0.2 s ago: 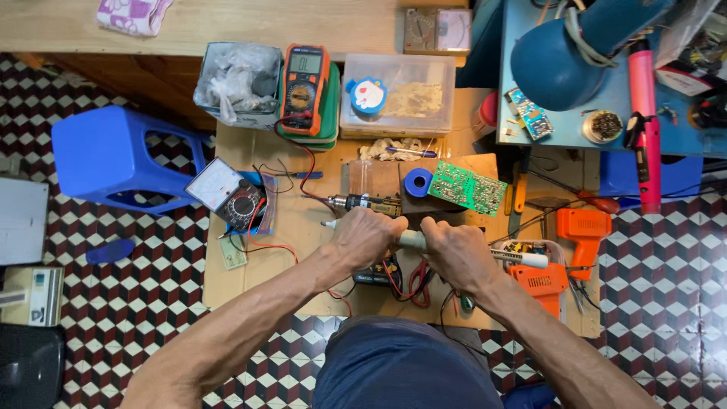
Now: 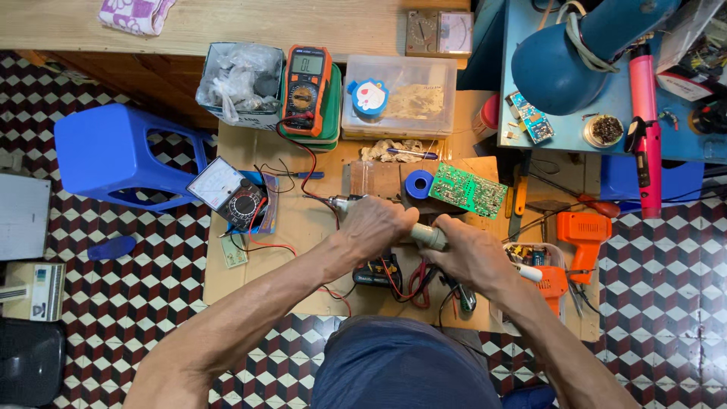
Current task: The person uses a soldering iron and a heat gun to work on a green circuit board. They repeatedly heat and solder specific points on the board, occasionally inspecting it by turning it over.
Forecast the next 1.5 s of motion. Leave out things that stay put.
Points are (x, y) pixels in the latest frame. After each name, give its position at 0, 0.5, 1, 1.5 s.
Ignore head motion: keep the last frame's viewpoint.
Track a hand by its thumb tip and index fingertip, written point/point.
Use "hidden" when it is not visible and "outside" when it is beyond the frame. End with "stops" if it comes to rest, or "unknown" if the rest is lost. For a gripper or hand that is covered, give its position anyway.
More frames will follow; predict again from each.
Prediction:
grey-green desoldering pump barrel: (392, 222) (387, 220) (358, 225) (368, 236)
left hand: (400, 228)/(395, 223) (394, 223)/(390, 219) (381, 235)/(364, 224) (379, 240)/(372, 226)
right hand: (425, 254)/(443, 240) (451, 255)/(462, 245) (455, 268)/(464, 264) (455, 248)/(465, 251)

